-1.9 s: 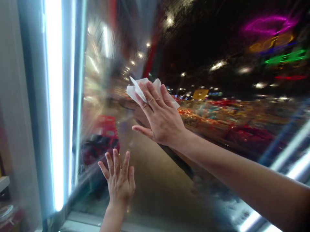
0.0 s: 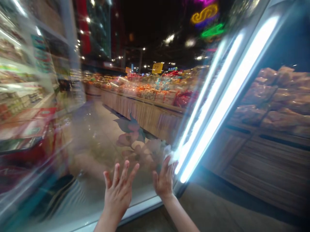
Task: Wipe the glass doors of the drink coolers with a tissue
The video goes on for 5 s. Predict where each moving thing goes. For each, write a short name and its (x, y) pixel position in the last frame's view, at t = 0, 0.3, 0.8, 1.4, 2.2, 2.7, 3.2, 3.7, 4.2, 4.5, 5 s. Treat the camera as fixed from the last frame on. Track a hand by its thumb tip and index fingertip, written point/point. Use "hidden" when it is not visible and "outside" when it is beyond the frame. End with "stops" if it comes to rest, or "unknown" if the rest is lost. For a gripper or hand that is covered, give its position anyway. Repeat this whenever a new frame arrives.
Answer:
white tissue: (168, 159) (170, 165) (180, 144) (95, 168) outside outside (71, 143) (66, 186) (102, 156) (121, 152) (114, 135)
left hand: (127, 180)/(137, 166) (127, 180)/(137, 167) (118, 170)/(121, 158) (51, 174)/(30, 164) (49, 172)/(14, 167) (49, 171)/(14, 166) (44, 174)/(12, 166) (18, 197)/(8, 177) (64, 191)/(53, 181) (70, 183)/(54, 177) (85, 174)/(72, 164)
right hand: (154, 171)/(168, 160) (159, 169)/(172, 159) (164, 159)/(179, 149) (83, 194)/(82, 173) (1, 185)/outside outside (67, 188)/(55, 152) (43, 223)/(38, 192) (86, 187)/(86, 164) (113, 170)/(110, 159) (88, 153)/(74, 130)

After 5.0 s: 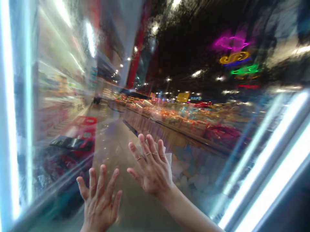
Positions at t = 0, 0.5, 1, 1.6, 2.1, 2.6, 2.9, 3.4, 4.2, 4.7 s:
white tissue: (161, 157) (186, 151) (211, 117) (171, 121) (180, 104) (174, 141) (169, 173) (168, 171) (155, 92) (128, 72)
left hand: (116, 187)/(116, 173) (119, 186)/(118, 172) (122, 184)/(119, 172) (127, 185)/(121, 170) (128, 182)/(123, 169) (120, 176)/(110, 162) (118, 178)/(108, 163) (119, 179)/(108, 165) (126, 176)/(117, 162) (102, 170)/(85, 157)
right hand: (129, 167)/(132, 143) (150, 164)/(162, 140) (178, 137)/(197, 106) (136, 152)/(145, 112) (146, 127)/(164, 86) (140, 163)/(155, 132) (143, 197)/(142, 169) (145, 202)/(135, 170) (131, 118)/(136, 71) (107, 98)/(105, 41)

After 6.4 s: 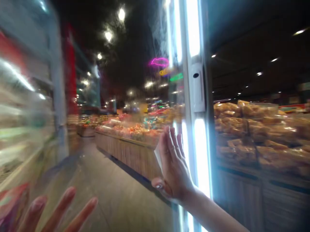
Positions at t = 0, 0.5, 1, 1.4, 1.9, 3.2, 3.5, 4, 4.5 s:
white tissue: (165, 152) (152, 168) (141, 183) (116, 162) (34, 207) (153, 90) (51, 120) outside outside

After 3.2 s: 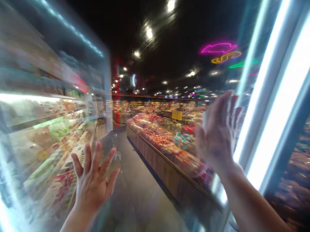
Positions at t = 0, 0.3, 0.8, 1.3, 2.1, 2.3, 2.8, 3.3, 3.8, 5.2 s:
white tissue: (217, 122) (140, 135) (97, 139) (80, 148) (126, 136) (142, 165) (192, 172) (217, 163) (220, 173) (84, 122)
left hand: (119, 168)/(114, 150) (95, 158)/(87, 138) (75, 150)/(62, 130) (69, 163)/(55, 144) (101, 168)/(93, 151) (119, 176)/(115, 159) (147, 176)/(149, 160) (155, 176)/(160, 161) (136, 177)/(135, 160) (63, 166)/(56, 153)
right hand: (190, 128)/(223, 95) (115, 149)/(125, 112) (76, 153)/(83, 118) (55, 161)/(72, 127) (108, 148)/(126, 121) (122, 170)/(143, 146) (174, 174)/(194, 154) (201, 165)/(225, 153) (205, 179)/(222, 168) (79, 147)/(72, 118)

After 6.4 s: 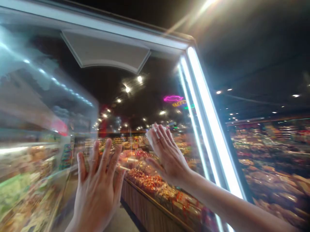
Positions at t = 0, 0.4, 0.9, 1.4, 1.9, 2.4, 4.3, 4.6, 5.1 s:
white tissue: (155, 137) (163, 140) (163, 115) (138, 103) (101, 97) (55, 97) (158, 60) (131, 60) (91, 50)
left hand: (126, 171)/(122, 147) (141, 159)/(142, 138) (136, 156)/(137, 135) (96, 144)/(96, 123) unknown
right hand: (146, 157)/(153, 129) (157, 163)/(160, 132) (153, 136)/(156, 108) (124, 121)/(130, 93) (79, 117)/(90, 87) (43, 106)/(47, 84) (149, 63)/(150, 53) (125, 63)/(125, 50) (68, 43)/(73, 32)

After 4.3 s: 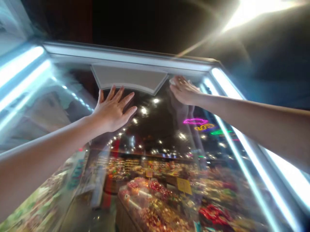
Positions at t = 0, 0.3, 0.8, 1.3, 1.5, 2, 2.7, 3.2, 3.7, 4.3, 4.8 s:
white tissue: (176, 82) (149, 83) (114, 77) (102, 96) (120, 92) (147, 130) (169, 201) outside outside outside outside
left hand: (137, 106)/(132, 94) (103, 99)/(103, 88) (86, 97)/(85, 86) (81, 111)/(81, 97) (86, 125)/(85, 108) (133, 143)/(130, 124) outside/(128, 194) outside outside outside unknown
right hand: (167, 85)/(168, 77) (142, 86)/(144, 76) (97, 73)/(103, 65) (96, 98)/(99, 86) (110, 100)/(115, 89) (144, 135)/(143, 114) (157, 214)/(161, 170) outside outside outside outside

